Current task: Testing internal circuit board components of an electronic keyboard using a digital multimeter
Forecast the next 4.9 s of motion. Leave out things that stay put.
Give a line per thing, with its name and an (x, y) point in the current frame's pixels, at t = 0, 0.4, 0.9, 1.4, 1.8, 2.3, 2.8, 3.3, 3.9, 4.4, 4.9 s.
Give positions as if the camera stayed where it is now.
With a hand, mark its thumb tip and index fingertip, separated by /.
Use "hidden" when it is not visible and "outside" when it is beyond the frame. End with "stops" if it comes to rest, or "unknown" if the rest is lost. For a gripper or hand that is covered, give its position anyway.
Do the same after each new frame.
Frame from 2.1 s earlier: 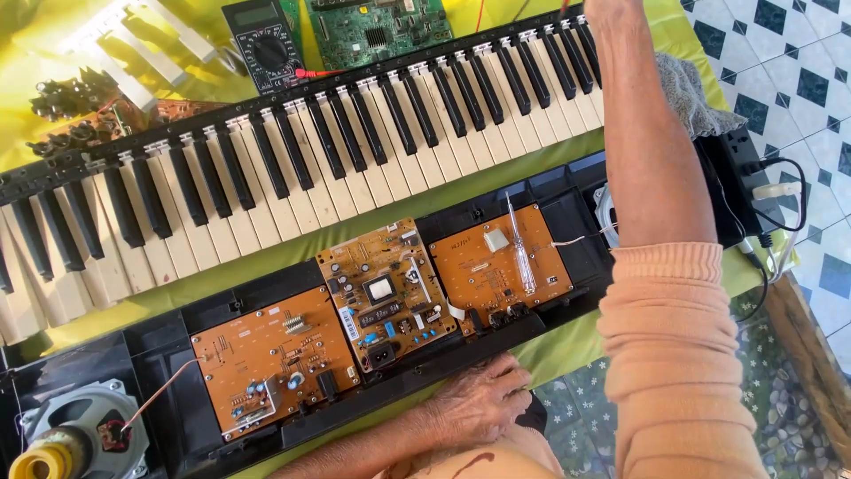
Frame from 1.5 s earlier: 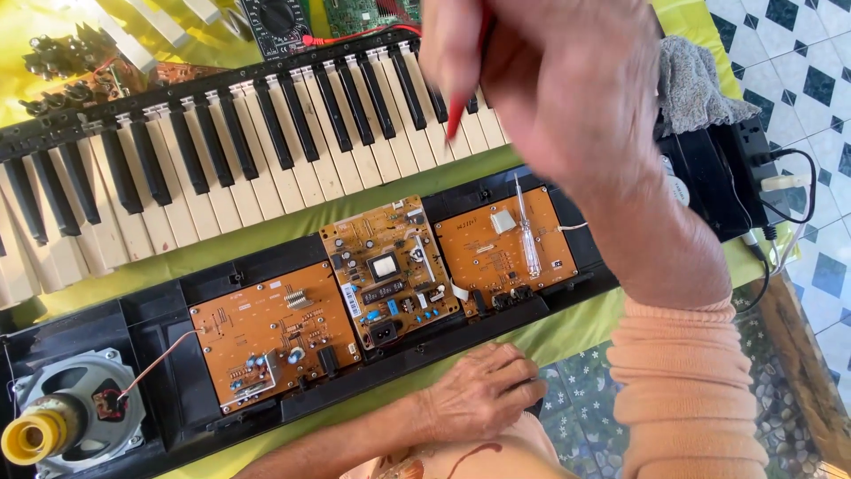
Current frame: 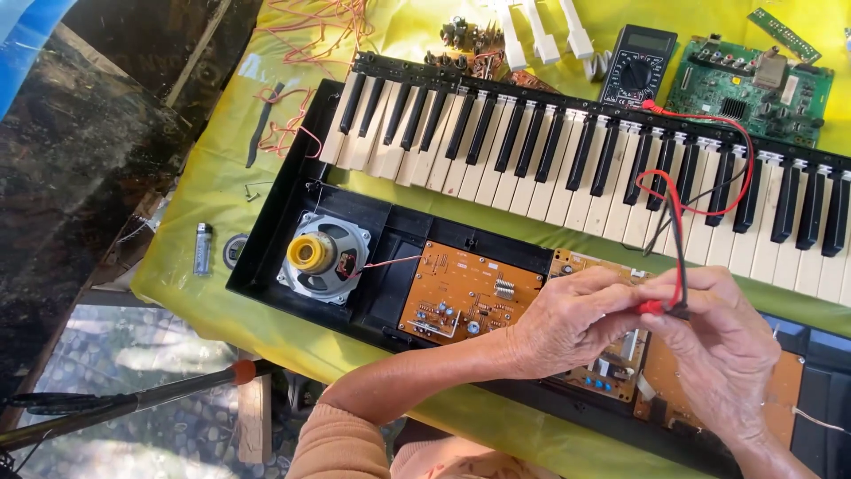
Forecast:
red multimeter probe: (644, 307) (666, 319) (640, 284) (511, 180) (410, 175) (473, 221) (527, 230) (351, 233) (326, 257) (326, 256) (334, 250)
black multimeter probe: (672, 311) (688, 323) (695, 335) (847, 282) outside (721, 267) (631, 289) (653, 267) (482, 281) (456, 263) (457, 266)
left hand: (641, 316)/(653, 288) (661, 321)/(654, 305) (637, 294)/(639, 281) (536, 194)/(540, 191) (400, 163)/(412, 163) (487, 221)/(491, 218) (540, 241)/(541, 239) (368, 228)/(367, 229) (343, 253)/(340, 260) (343, 254)/(339, 248) (349, 251)/(345, 241)
right hand: (646, 316)/(649, 292) (669, 323)/(671, 302) (717, 320)/(697, 315) outside outside (746, 270)/(738, 260) (617, 287)/(626, 279) (651, 267)/(649, 266) (475, 282)/(466, 277) (454, 266)/(446, 259) (459, 269)/(449, 262)

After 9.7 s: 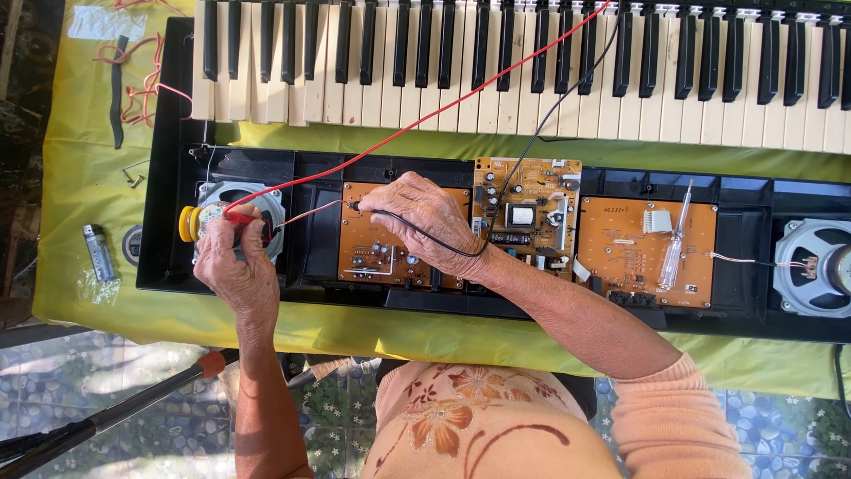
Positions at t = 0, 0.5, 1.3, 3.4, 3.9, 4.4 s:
red multimeter probe: (241, 218) (233, 234) (237, 232) hidden hidden (220, 257)
black multimeter probe: (366, 208) (365, 210) (366, 209) (392, 196) (357, 203) (359, 222)
right hand: (368, 213)/(360, 207) (366, 217)/(361, 210) (368, 216)/(360, 209) (390, 208)/(380, 183) (363, 220)/(359, 188) (367, 234)/(347, 220)

